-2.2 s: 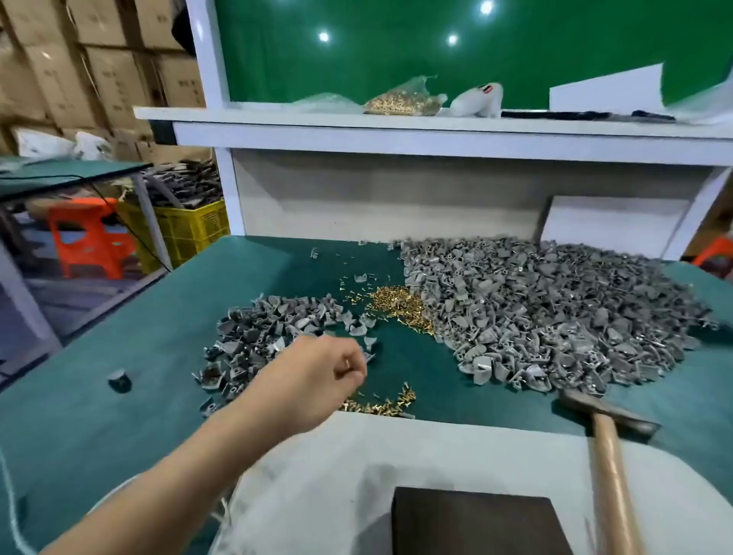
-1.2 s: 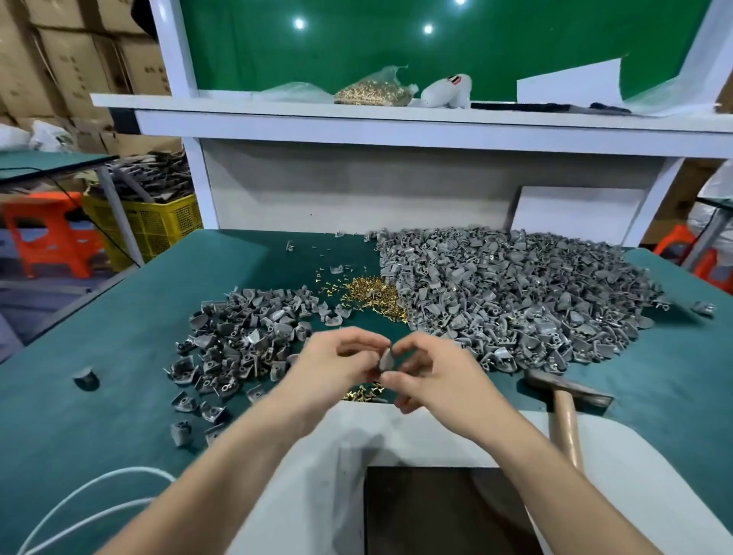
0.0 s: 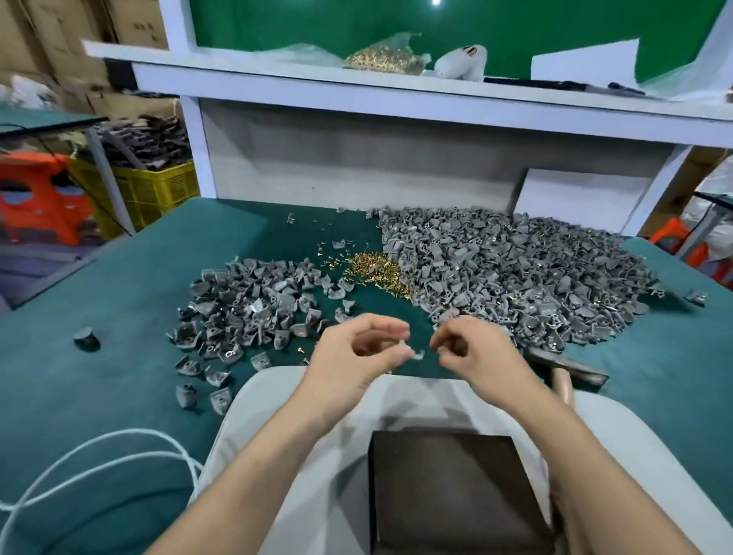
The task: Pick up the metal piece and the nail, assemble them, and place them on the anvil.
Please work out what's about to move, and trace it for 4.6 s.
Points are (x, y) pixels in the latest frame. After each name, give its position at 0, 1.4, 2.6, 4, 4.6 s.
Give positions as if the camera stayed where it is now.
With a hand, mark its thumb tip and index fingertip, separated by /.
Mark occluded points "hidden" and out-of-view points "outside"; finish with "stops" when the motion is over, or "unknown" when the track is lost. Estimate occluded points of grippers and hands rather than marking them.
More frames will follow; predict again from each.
grey metal corner piece: (411, 352) (455, 424) (448, 417) (451, 418) (447, 411)
small brass nail: (433, 348) (460, 416) (448, 410) stops
left hand: (408, 354)/(409, 334) (446, 416)/(459, 408) (450, 418)/(451, 418) (452, 408)/(446, 407) (444, 422)/(442, 403)
right hand: (440, 350)/(428, 348) (457, 409)/(465, 393) (453, 418)/(453, 402) (457, 415)/(458, 419) (452, 413)/(458, 421)

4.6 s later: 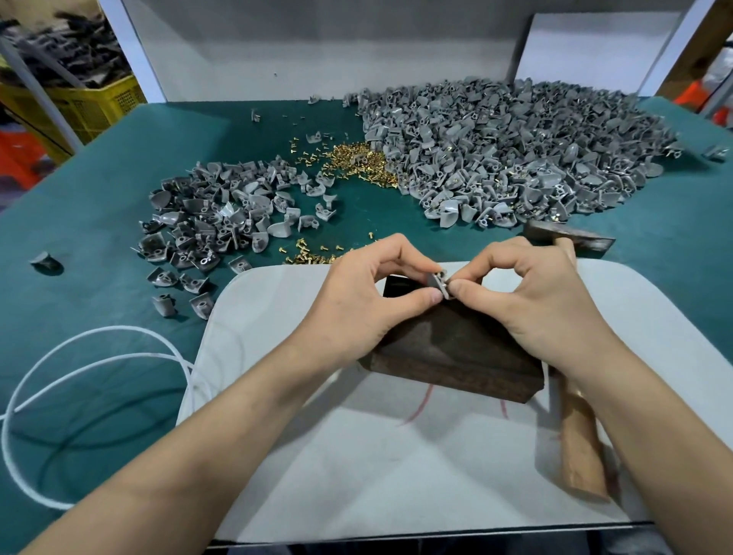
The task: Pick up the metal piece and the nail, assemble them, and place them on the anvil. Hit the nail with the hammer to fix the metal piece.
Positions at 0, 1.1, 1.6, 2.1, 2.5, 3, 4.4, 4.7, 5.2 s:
grey metal corner piece: (441, 285) (448, 261) (448, 263) (450, 265) (451, 270) (454, 265) (451, 269) stops
small brass nail: (448, 283) (457, 265) (456, 265) (458, 267) (457, 269) (467, 269) (455, 276) stops
left hand: (438, 298)/(435, 277) (453, 284)/(447, 251) (455, 290)/(446, 255) (457, 290)/(451, 259) (459, 295)/(451, 264) (458, 290)/(455, 255) (447, 292)/(455, 256) (449, 295)/(452, 262) (449, 291)/(447, 259)
right hand: (447, 288)/(453, 293) (452, 258)/(456, 262) (452, 262)/(458, 263) (452, 265)/(459, 268) (451, 274)/(459, 271) (483, 251)/(461, 266) (448, 279)/(454, 279) stops

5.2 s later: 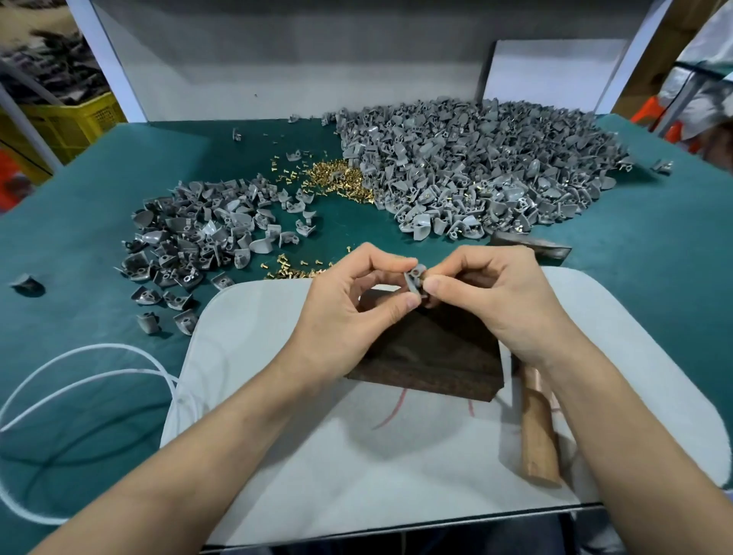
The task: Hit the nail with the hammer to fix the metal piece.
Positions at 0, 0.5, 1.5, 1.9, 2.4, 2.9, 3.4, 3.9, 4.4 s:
grey metal corner piece: (416, 281) (404, 318) (404, 319) (405, 318) (405, 316) (406, 318) (405, 317) (405, 319) (409, 314)
small brass nail: (421, 285) (404, 315) stops
wooden-handled hammer: (534, 378) (583, 332) (594, 369) (595, 410) (580, 407) (595, 383) (582, 390) (573, 414) (553, 395)
left hand: (417, 300)/(413, 271) (403, 319)/(395, 310) (394, 319)/(395, 320) (390, 317)/(390, 319) (391, 316)/(389, 318) (392, 317)/(390, 319) (392, 319)/(392, 318) (392, 321)/(393, 322) (398, 319)/(393, 321)
right hand: (416, 286)/(422, 289) (528, 270)/(538, 270) (467, 227)/(463, 277) (438, 268)/(466, 307) (422, 267)/(436, 268) (442, 237)/(448, 247) (438, 251)/(443, 281) (425, 274)/(455, 303) (428, 287)/(467, 297)

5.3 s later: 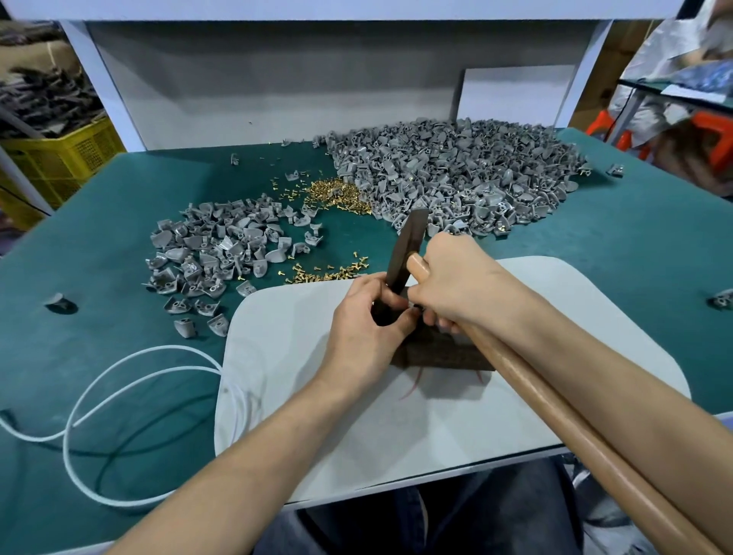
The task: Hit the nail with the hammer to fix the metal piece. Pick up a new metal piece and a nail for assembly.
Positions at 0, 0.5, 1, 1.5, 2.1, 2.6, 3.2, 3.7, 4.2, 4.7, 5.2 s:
wooden-handled hammer: (504, 360) (488, 373) (480, 391) (558, 361) (558, 359) (538, 330) (520, 329) (526, 336) (518, 283) stops
small brass nail: hidden hidden hidden hidden hidden hidden hidden (363, 274) (392, 233) (410, 232) (412, 231)
left hand: (410, 311)/(400, 313) (415, 310)/(405, 311) (412, 311)/(401, 318) (405, 306)/(408, 303) (404, 304)/(409, 301) (401, 311)/(401, 313) (370, 238)/(361, 223) (353, 261)/(361, 262) (386, 235)/(381, 222) (361, 222)/(362, 218) (295, 227)/(302, 221)
right hand: (427, 289)/(426, 301) (423, 287)/(427, 291) (424, 285)/(431, 286) (442, 247)/(456, 286) (429, 242)/(452, 284) (509, 231)/(507, 244) (513, 245)/(521, 268) (513, 237)/(516, 237) (394, 243)/(389, 233) (411, 234)/(414, 236) (415, 231)/(416, 234)

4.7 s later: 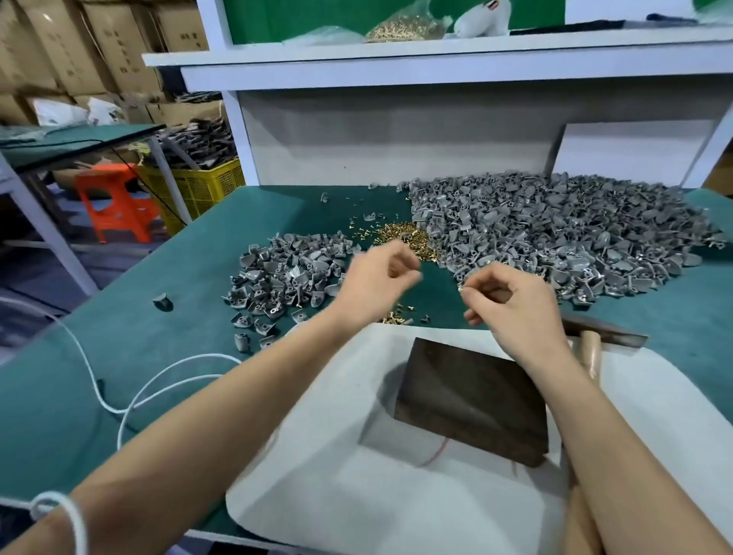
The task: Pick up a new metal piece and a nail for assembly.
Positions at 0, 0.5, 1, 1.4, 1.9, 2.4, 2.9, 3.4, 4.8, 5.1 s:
grey metal corner piece: hidden (353, 268) (438, 314) (435, 306) (431, 291) (426, 295) (427, 297) stops
small brass nail: (462, 288) (465, 288) (445, 301) (440, 299) (446, 287) (434, 297) stops
left hand: (415, 271)/(417, 267) (353, 267)/(360, 262) (425, 317)/(442, 311) (427, 302)/(429, 291) (437, 307)/(439, 279) (427, 306)/(434, 290) (428, 312)/(437, 288) stops
right hand: (464, 291)/(464, 294) (469, 288)/(467, 292) (447, 300)/(450, 302) (442, 302)/(447, 300) (447, 289)/(451, 287) (436, 301)/(441, 304) stops

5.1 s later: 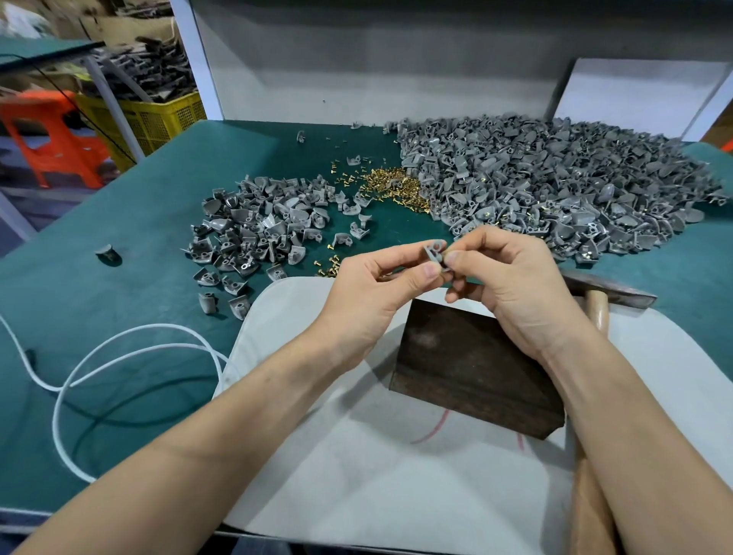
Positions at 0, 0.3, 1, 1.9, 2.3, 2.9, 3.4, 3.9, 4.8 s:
grey metal corner piece: (435, 255) (433, 250) (431, 250) (431, 254) (429, 249) (432, 257) (432, 260) (425, 244) (433, 254)
left hand: (437, 270)/(446, 245) (434, 264)/(443, 239) (430, 263)/(435, 237) (428, 269)/(432, 238) (431, 261)/(438, 241) (435, 270)/(438, 247) (436, 275)/(439, 253) (425, 258)/(431, 241) (435, 274)/(435, 253)
right hand: (443, 260)/(444, 263) (455, 248)/(444, 257) (434, 259)/(435, 260) (435, 261)/(436, 264) (448, 251)/(432, 256) (437, 261)/(437, 266) (438, 265)/(442, 273) (445, 248)/(434, 252) (437, 261)/(439, 271)

